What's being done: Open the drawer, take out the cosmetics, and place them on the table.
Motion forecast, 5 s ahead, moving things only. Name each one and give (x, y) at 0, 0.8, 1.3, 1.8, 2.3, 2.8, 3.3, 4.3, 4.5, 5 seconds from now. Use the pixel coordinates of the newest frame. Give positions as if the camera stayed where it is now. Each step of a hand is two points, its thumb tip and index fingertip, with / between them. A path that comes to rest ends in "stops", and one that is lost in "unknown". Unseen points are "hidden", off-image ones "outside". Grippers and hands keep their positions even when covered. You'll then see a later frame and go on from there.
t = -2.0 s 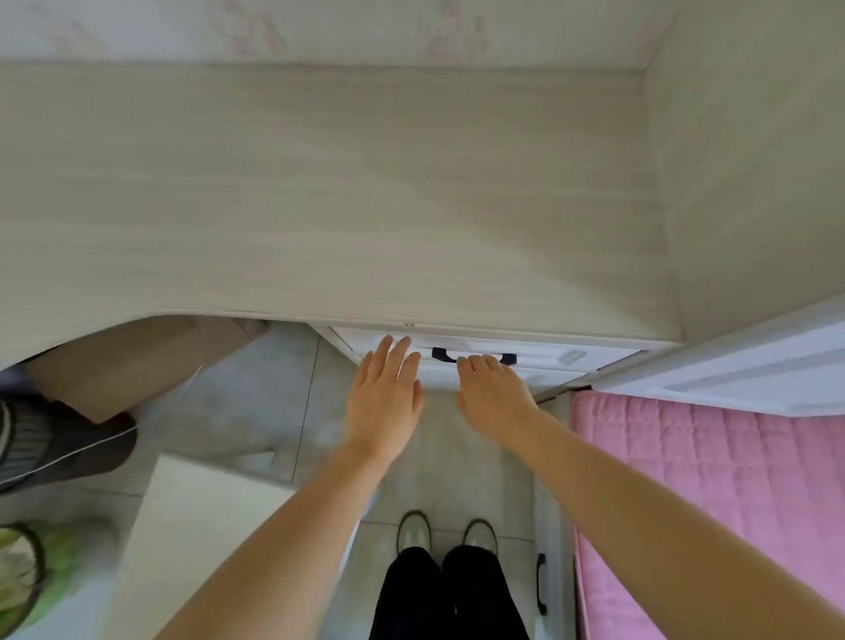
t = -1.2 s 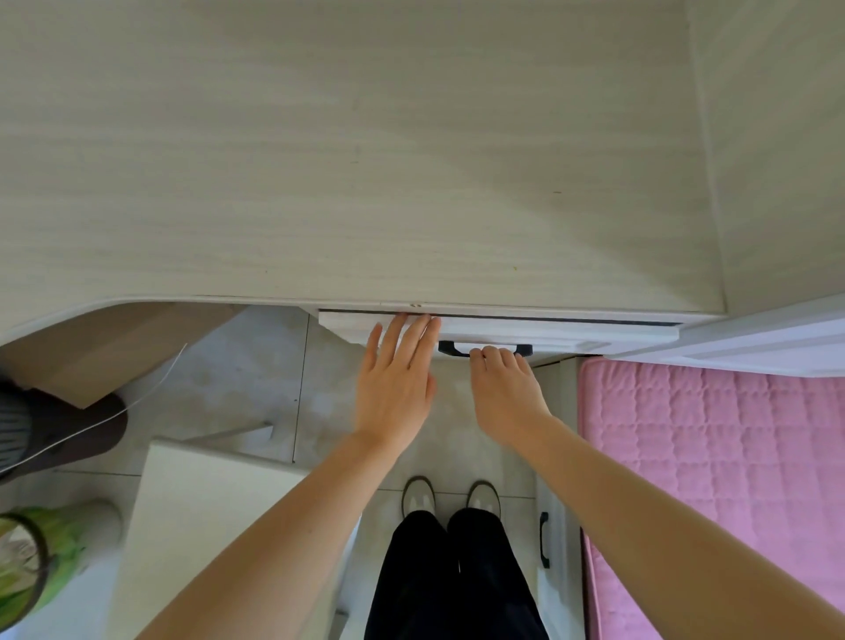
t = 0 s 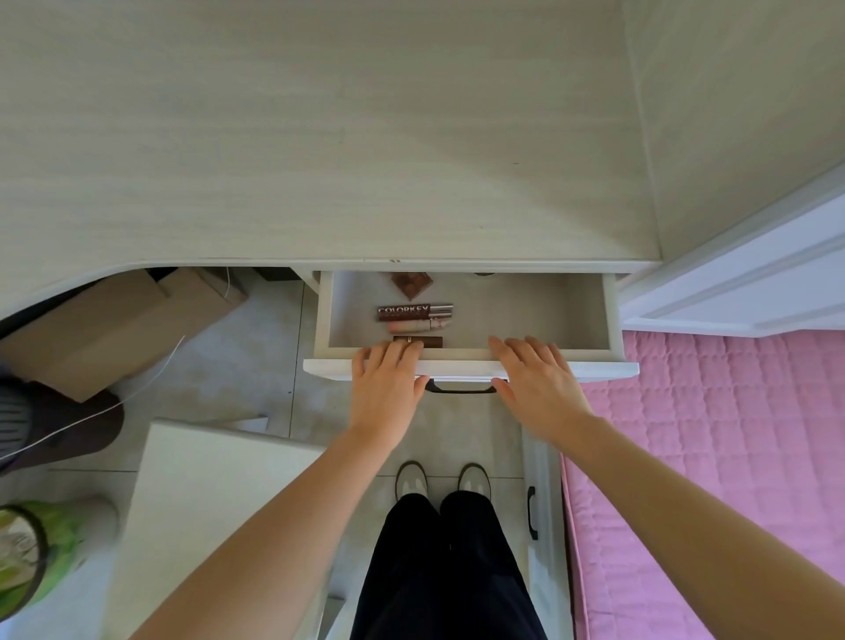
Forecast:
white drawer with black handle: (469, 327) (466, 370) (464, 380) (471, 390) stops
pink compact with blue pattern: hidden (386, 335) (386, 335) (386, 335) (386, 335) (393, 328) (388, 344) (355, 323) (324, 283) (322, 171)
round silver compact with ring: hidden (487, 342) (487, 342) (487, 342) (487, 342) (477, 336) (477, 349) (454, 310) (431, 275) (425, 150)
left hand: (425, 374)/(415, 344) (420, 473)/(416, 440) (416, 503)/(411, 470) (419, 456)/(416, 431) (434, 358)/(432, 340) (400, 342)/(391, 307) (400, 361)/(386, 325) (382, 324)/(361, 301) (354, 285)/(332, 259) (343, 174)/(319, 149)
right hand: (497, 378)/(495, 337) (504, 480)/(498, 442) (499, 501)/(492, 461) (522, 443)/(506, 424) (506, 359)/(494, 345) (469, 358)/(475, 306) (483, 376)/(476, 325) (417, 333)/(461, 286) (395, 302)/(441, 246) (402, 187)/(430, 120)

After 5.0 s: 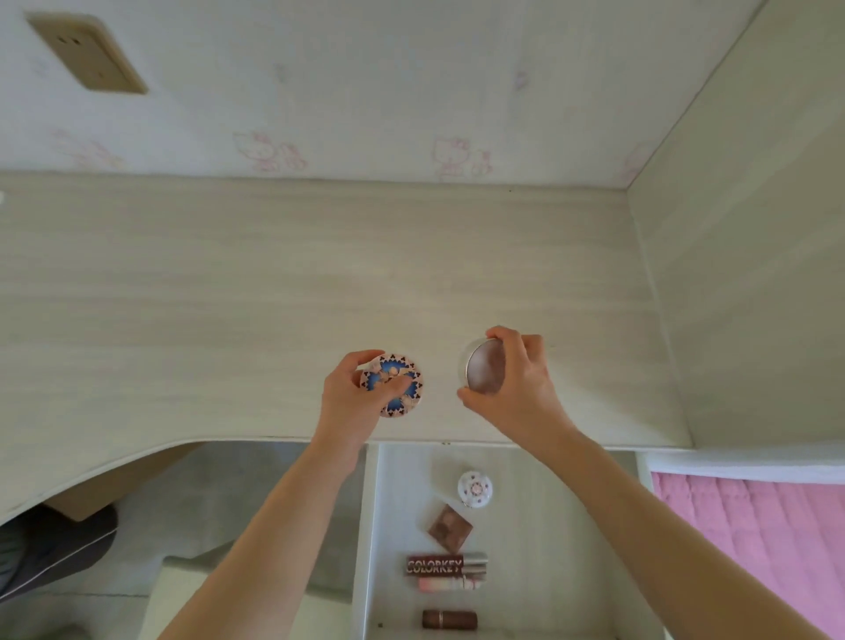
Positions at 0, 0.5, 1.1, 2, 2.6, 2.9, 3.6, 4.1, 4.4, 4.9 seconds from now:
pink compact with blue pattern: (392, 384) (383, 309) (386, 307) (384, 283) stops
round silver compact with ring: (485, 366) (452, 304) (442, 311) (437, 286) stops
small white floral jar: (474, 488) (474, 488) (474, 488) (474, 488) (474, 488) (474, 488) (474, 488) (477, 493) (486, 509) (518, 536)
left hand: (409, 381)/(386, 355) (397, 307)/(382, 282) (393, 305)/(380, 279) (394, 315)/(395, 286) (397, 395)/(401, 366) (406, 482)/(417, 462) (445, 532)/(439, 506) (462, 529)/(449, 501) (451, 533)/(457, 514) (446, 533)/(448, 512)
right hand: (463, 395)/(487, 334) (450, 324)/(450, 277) (436, 334)/(431, 280) (436, 329)/(434, 282) (473, 398)/(471, 353) (488, 480)/(484, 432) (480, 511)/(483, 472) (471, 498)/(489, 476) (480, 518)/(493, 492) (508, 535)/(507, 512)

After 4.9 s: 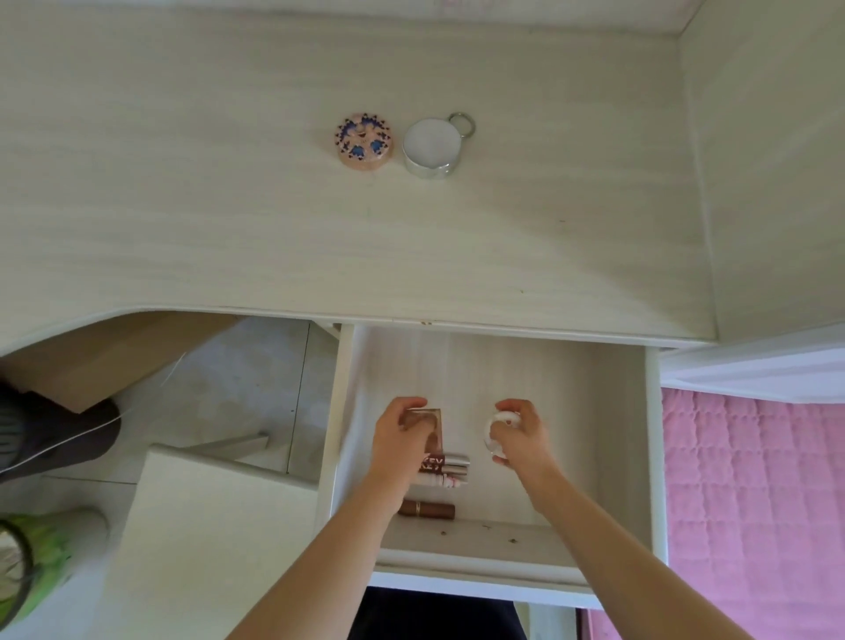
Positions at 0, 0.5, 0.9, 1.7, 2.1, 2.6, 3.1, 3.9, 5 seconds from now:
small white floral jar: (503, 431) (461, 336) (443, 236) (433, 232) (435, 225) (437, 216) (434, 200) stops
square brown eyeshadow palette: (424, 430) (370, 343) (350, 250) (359, 244) (355, 238) (354, 218) (359, 200) stops
left hand: (424, 422)/(428, 402) (374, 319)/(372, 314) (348, 230)/(349, 219) (361, 235)/(340, 217) (366, 263)/(355, 227) (379, 266)/(362, 223) (390, 257)/(367, 202) (394, 450)/(407, 437) (417, 481)/(418, 481)
right hand: (492, 428)/(493, 407) (429, 324)/(451, 309) (405, 228)/(428, 205) (412, 234)/(432, 187) (407, 227)/(440, 178) (422, 269)/(424, 216) (438, 249)/(427, 203) (482, 450)/(469, 417) (460, 451)/(448, 435)

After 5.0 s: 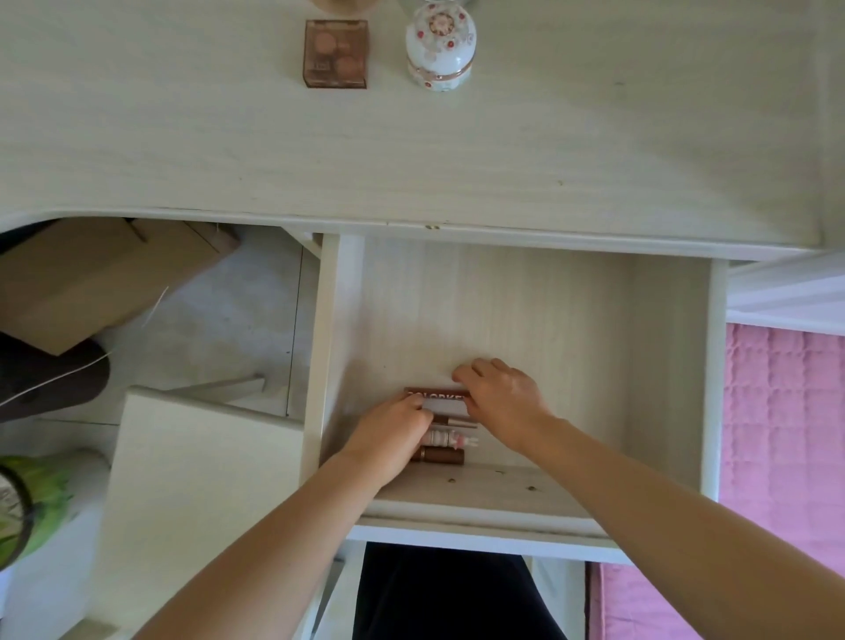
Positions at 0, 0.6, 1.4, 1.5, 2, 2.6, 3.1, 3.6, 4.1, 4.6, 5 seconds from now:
pair of dark red lip gloss tubes: (446, 400) (456, 397) (441, 423) (450, 416) (457, 415) (472, 400) (467, 396) (498, 384) (514, 325) (611, 154) outside
pink tube with bunny cap: (444, 438) (435, 440) (423, 458) (424, 456) (440, 435) (450, 439) (426, 414) (403, 361) (346, 305) (428, 166) (528, 22)
brown lipstick: (440, 455) (440, 455) (442, 454) (442, 454) (443, 453) (448, 455) (431, 434) (421, 391) (374, 332) (459, 193) (561, 43)
left hand: (421, 424)/(422, 424) (413, 441)/(415, 432) (401, 453)/(416, 445) (399, 456)/(415, 444) (428, 453)/(438, 437) (448, 454)/(438, 438) (433, 440)/(422, 430) (417, 382)/(425, 395) (399, 320)/(385, 343) (475, 176)/(473, 176) (570, 40)/(566, 23)
right hand: (471, 391)/(456, 373) (477, 398)/(472, 382) (450, 427)/(448, 409) (474, 413)/(462, 403) (463, 420)/(467, 399) (485, 427)/(498, 397) (504, 423)/(493, 401) (509, 404)/(510, 389) (495, 345)/(501, 336) (586, 191)/(577, 206) (659, 25)/(639, 47)

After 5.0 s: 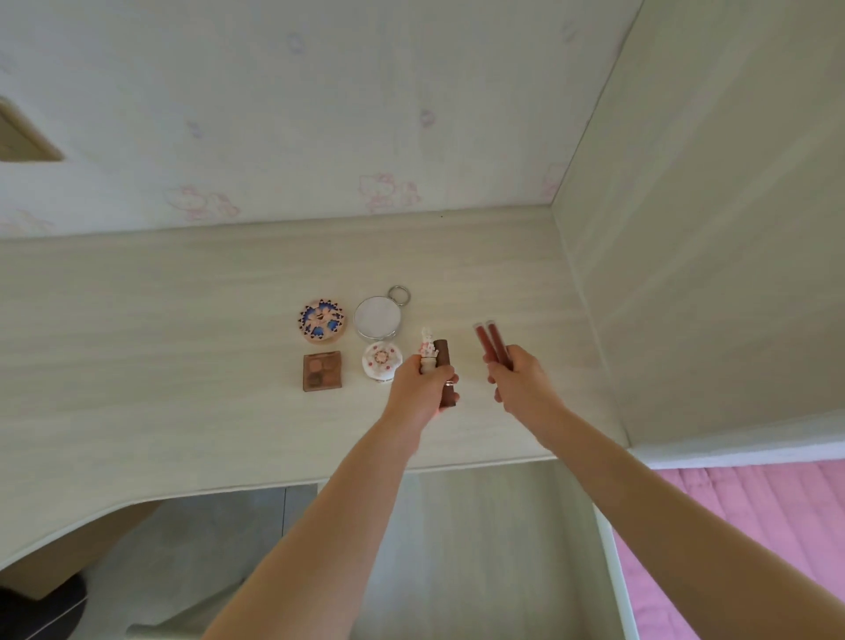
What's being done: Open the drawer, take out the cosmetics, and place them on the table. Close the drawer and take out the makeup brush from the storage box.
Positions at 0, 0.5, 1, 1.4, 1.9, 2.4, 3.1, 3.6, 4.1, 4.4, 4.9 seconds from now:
white drawer with black handle: (469, 554) (469, 554) (469, 554) (469, 554) (469, 554) (469, 554) (469, 554) (469, 554) (466, 556) (466, 544) (465, 517)
pair of dark red lip gloss tubes: (495, 348) (480, 339) (462, 338) stops
pink tube with bunny cap: (428, 354) (432, 333) (431, 324) (426, 323) (426, 316) (425, 326) stops
brown lipstick: (445, 369) (447, 344) (446, 339) (441, 337) (441, 330) (441, 338) stops
left hand: (448, 374)/(445, 365) (450, 342)/(441, 341) (448, 335)/(434, 335) (432, 330)/(426, 334) (429, 343)/(422, 330) (429, 367)/(428, 342) (411, 593)/(421, 551) outside outside outside (423, 630)/(425, 595)
right hand: (491, 360)/(487, 364) (479, 342)/(472, 344) (462, 329)/(466, 342) (463, 328)/(469, 340) (466, 331)/(466, 330) (478, 362)/(478, 351) (504, 579)/(498, 545) outside outside outside (542, 611)/(493, 561)

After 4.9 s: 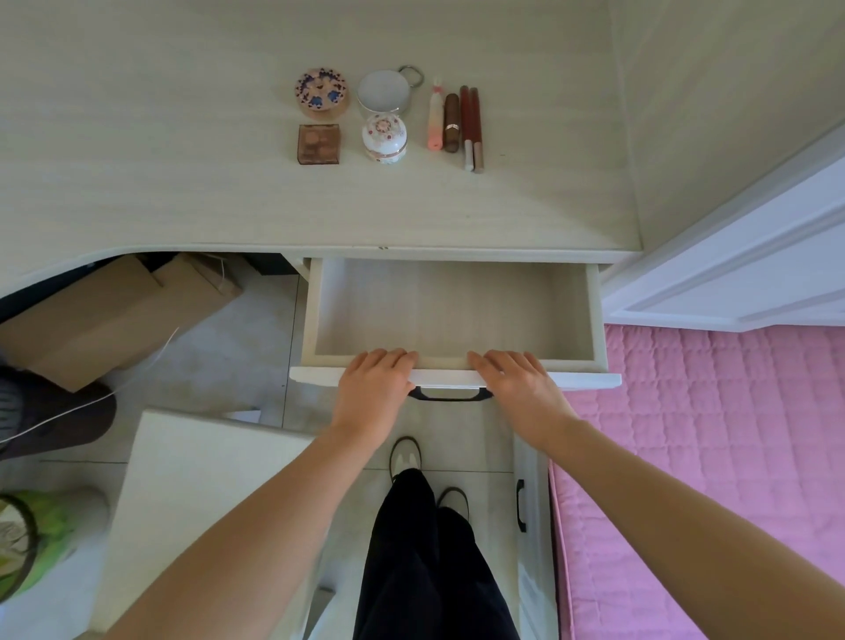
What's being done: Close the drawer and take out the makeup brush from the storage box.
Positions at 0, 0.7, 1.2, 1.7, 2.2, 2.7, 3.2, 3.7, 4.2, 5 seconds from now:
white drawer with black handle: (456, 326) (455, 300) (455, 299) (455, 296) (452, 284) (450, 278) (450, 278) (450, 278) (450, 278) hidden
left hand: (402, 398)/(407, 369) (390, 320)/(388, 306) (369, 314)/(369, 323) (385, 303)/(389, 308) (385, 279)/(382, 282) (387, 272)/(382, 270) (395, 281)/(377, 267) (437, 396)/(442, 377) (574, 583)/(584, 524) outside
right hand: (518, 394)/(477, 350) (513, 333)/(500, 308) (538, 326)/(525, 344) (532, 322)/(527, 312) (531, 299)/(520, 290) (531, 283)/(521, 278) (511, 283)/(512, 282) (544, 417)/(548, 398) outside/(680, 606) outside

